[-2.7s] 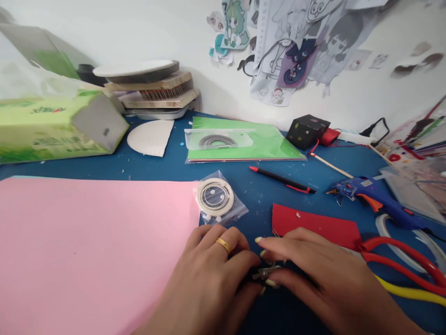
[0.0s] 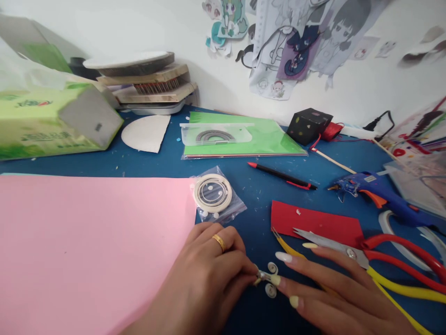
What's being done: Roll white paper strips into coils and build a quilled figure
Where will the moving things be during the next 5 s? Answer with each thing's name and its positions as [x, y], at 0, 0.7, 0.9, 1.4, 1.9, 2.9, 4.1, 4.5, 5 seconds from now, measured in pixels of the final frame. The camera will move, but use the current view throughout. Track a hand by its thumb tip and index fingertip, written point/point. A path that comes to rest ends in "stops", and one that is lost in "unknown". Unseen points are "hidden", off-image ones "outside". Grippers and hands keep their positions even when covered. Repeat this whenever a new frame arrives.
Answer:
right hand: [314, 315]/[285, 307] [317, 330]/[281, 308] [319, 317]/[282, 308] [315, 317]/[282, 307] [298, 315]/[274, 302] [321, 317]/[283, 306] [298, 313]/[272, 296] [303, 317]/[274, 301] [327, 275]/[306, 243]

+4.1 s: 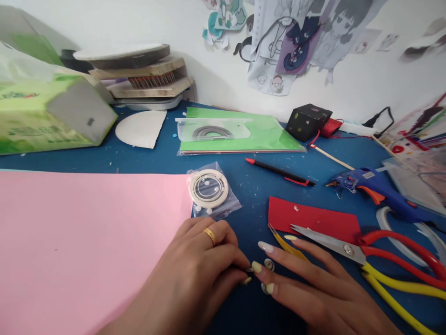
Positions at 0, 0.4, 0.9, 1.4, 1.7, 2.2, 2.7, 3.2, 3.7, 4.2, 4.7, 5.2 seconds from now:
white quilled paper figure: [267, 274] [267, 271] [266, 269] [285, 281] [288, 250] [285, 249] [286, 252] [286, 250] [289, 272] [288, 271] [287, 270] [283, 264]
left hand: [242, 262]/[253, 273] [242, 261]/[251, 274] [242, 255]/[253, 268] [258, 265]/[275, 273] [297, 284]/[293, 269] [282, 261]/[282, 264] [296, 277]/[294, 287] [291, 276]/[286, 287] [284, 286]/[292, 297] [282, 282]/[294, 287] [278, 275]/[287, 289] [274, 272]/[280, 287]
right hand: [293, 309]/[268, 293] [298, 313]/[270, 298] [324, 271]/[303, 240] [295, 282]/[298, 289] [306, 250]/[296, 251] [317, 260]/[290, 264] [308, 255]/[289, 262] [311, 268]/[300, 273] [323, 279]/[306, 275] [327, 273]/[317, 287] [327, 276]/[320, 292] [321, 280]/[304, 271]

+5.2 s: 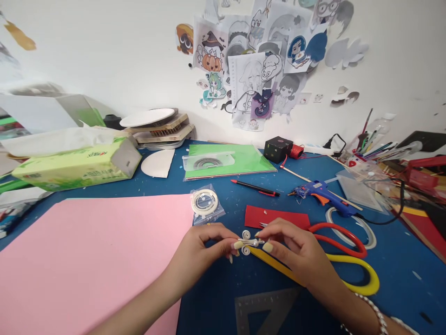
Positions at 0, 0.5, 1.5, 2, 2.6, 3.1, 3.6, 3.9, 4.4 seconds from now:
white quilled paper figure: [247, 242] [252, 249] [243, 248] [236, 256] [237, 234] [239, 250] [225, 252] stops
left hand: [239, 242]/[243, 251] [245, 255]/[252, 250] [236, 255]/[233, 250] [222, 251]/[218, 261] [219, 235]/[224, 238] [224, 248]/[223, 249] [219, 244]/[227, 233] [219, 254]/[222, 250] [222, 258]/[227, 251]
right hand: [260, 241]/[257, 243] [258, 250]/[257, 256] [289, 214]/[282, 231] [298, 206]/[290, 225] [292, 210]/[287, 231] [291, 211]/[286, 232] [289, 212]/[284, 235] [287, 214]/[283, 237] [285, 218]/[281, 239]

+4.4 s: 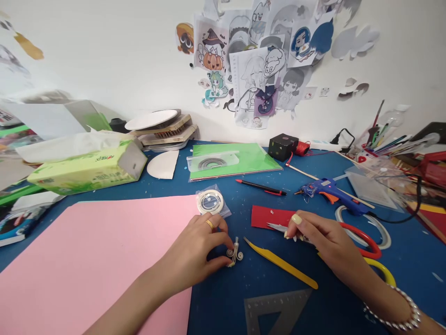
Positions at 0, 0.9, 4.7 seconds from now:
left hand: [229, 258]/[234, 251] [217, 242]/[227, 243] unknown

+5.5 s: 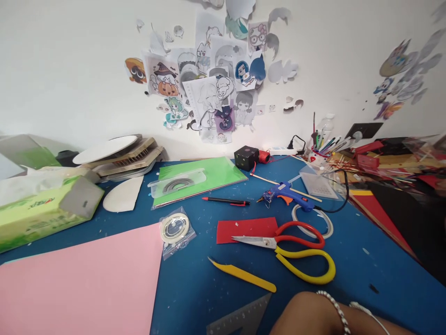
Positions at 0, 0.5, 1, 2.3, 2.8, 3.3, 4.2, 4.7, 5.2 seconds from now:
white quilled paper figure: hidden hidden [118, 224] [376, 170] hidden hidden hidden hidden hidden
clear bag of coiled white paper strips: [176, 230] [176, 230] [176, 230] [176, 230] [176, 230] [178, 228] [194, 237] [198, 242] [204, 244]

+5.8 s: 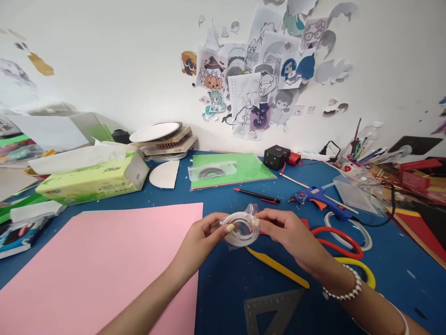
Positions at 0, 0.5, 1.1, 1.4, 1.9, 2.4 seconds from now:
clear bag of coiled white paper strips: [240, 229] [239, 236] [241, 242] stops
left hand: [234, 224]/[238, 219] [235, 228]/[237, 233] [238, 232]/[238, 243] [237, 231]/[238, 242] [240, 234]/[240, 245] [240, 235]/[243, 243]
right hand: [255, 221]/[246, 222] [251, 224]/[245, 222] [249, 225]/[247, 227] [250, 221]/[245, 226] [248, 222]/[248, 230] [247, 220]/[253, 231]

